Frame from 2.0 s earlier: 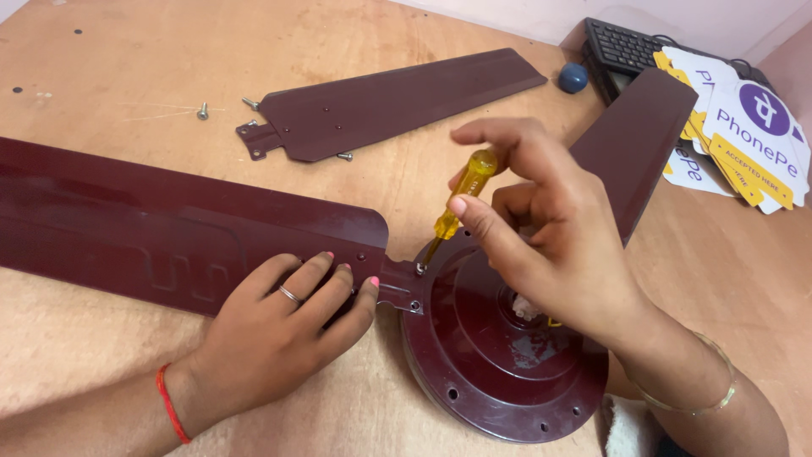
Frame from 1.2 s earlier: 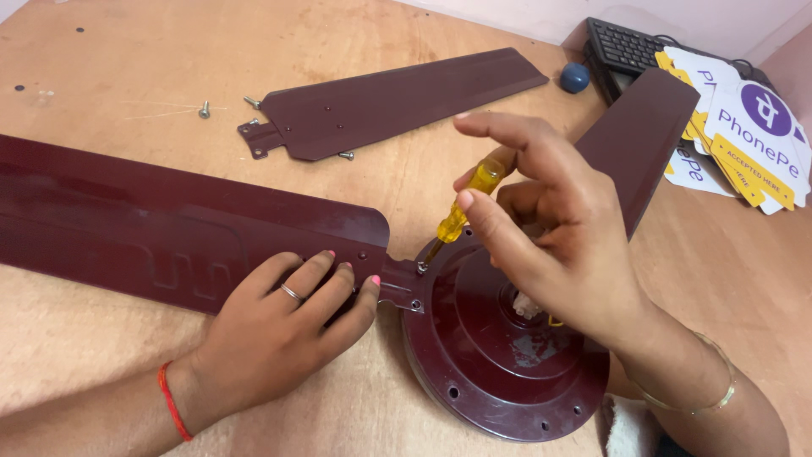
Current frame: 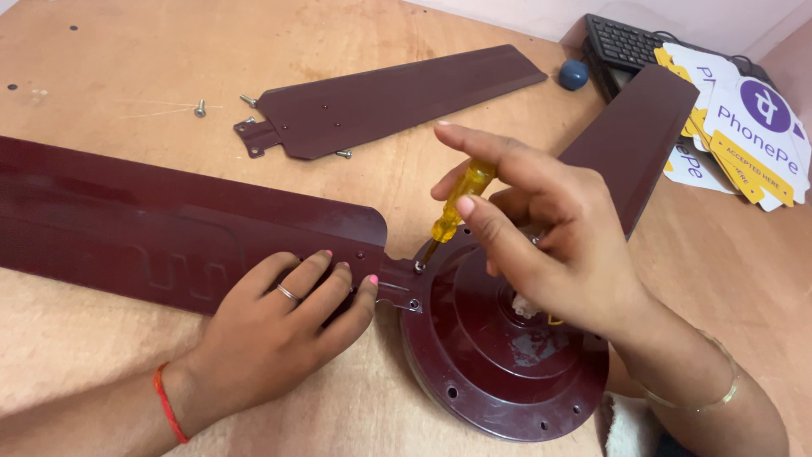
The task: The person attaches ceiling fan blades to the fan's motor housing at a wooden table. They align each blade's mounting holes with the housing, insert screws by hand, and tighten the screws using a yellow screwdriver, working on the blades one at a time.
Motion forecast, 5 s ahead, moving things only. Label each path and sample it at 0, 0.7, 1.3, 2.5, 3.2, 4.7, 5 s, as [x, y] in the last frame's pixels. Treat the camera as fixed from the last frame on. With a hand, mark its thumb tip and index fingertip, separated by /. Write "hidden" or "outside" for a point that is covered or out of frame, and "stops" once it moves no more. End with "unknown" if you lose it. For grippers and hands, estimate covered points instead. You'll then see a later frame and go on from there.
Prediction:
right hand: [466, 204]/[448, 121] [449, 210]/[444, 126] [439, 211]/[452, 172] [457, 206]/[452, 150] [449, 201]/[444, 155] [445, 203]/[461, 164] [455, 214]/[437, 158]

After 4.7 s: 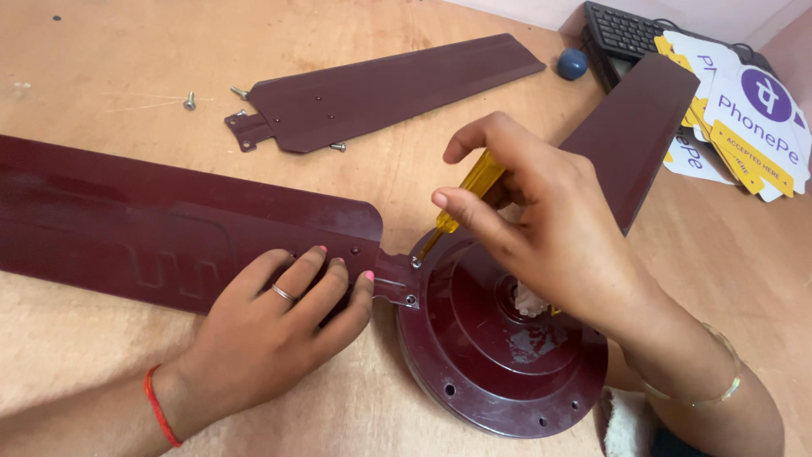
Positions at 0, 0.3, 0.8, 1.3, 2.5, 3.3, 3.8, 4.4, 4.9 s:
yellow screwdriver: [457, 207] [454, 207] [453, 205] [453, 204] [449, 213] [431, 195] [433, 195] [456, 273] [446, 298]
silver screw: [337, 147] [337, 147] [337, 147] [337, 147] [337, 147] [352, 148] [358, 148] hidden hidden
left hand: [336, 315]/[365, 281] [336, 315]/[365, 281] [332, 314]/[359, 278] [333, 314]/[362, 278] [337, 316]/[362, 277] [336, 141]/[352, 143] [355, 144]/[357, 141] [402, 279]/[397, 198] [362, 332]/[392, 237]
right hand: [443, 197]/[459, 156] [453, 208]/[434, 150] [437, 204]/[468, 171] [444, 205]/[446, 155] [435, 209]/[462, 173] [463, 228]/[409, 157] [450, 223]/[413, 160] [463, 282]/[404, 261] [454, 296]/[410, 284]

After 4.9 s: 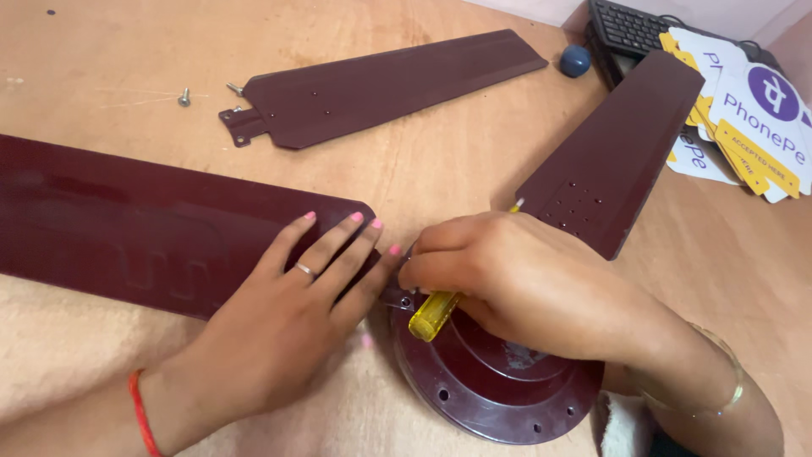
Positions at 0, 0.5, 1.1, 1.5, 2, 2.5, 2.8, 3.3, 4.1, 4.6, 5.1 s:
yellow screwdriver: [448, 302] [445, 305] [419, 328] [425, 315] [420, 307] [429, 305] [415, 278] [436, 213] [429, 223] [430, 231] [444, 249]
left hand: [363, 334]/[395, 239] [344, 313]/[390, 261] [349, 318]/[386, 260] [350, 317]/[386, 259] [348, 316]/[385, 257] [349, 316]/[384, 257] [348, 317]/[382, 260] [351, 315]/[388, 256] stops
right hand: [456, 301]/[412, 287] [457, 298]/[421, 289] [429, 319]/[407, 292] [435, 319]/[402, 296] [426, 324]/[422, 299] [435, 315]/[412, 298] [401, 301]/[405, 266] [424, 224]/[426, 161] [428, 231]/[435, 145] [424, 236]/[435, 166] [442, 260]/[434, 194]

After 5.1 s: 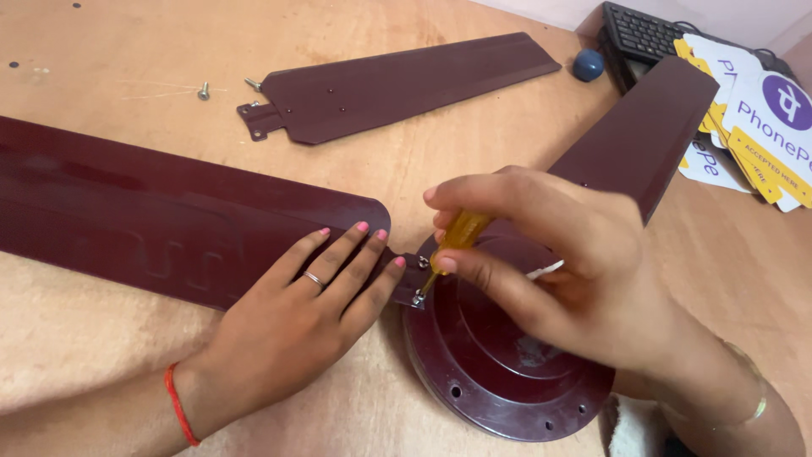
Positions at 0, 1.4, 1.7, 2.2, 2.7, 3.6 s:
right hand: [451, 256]/[444, 189] [477, 222]/[440, 162] [458, 238]/[443, 187] [476, 231]/[441, 177] [469, 241]/[441, 189] [467, 246]/[450, 185]

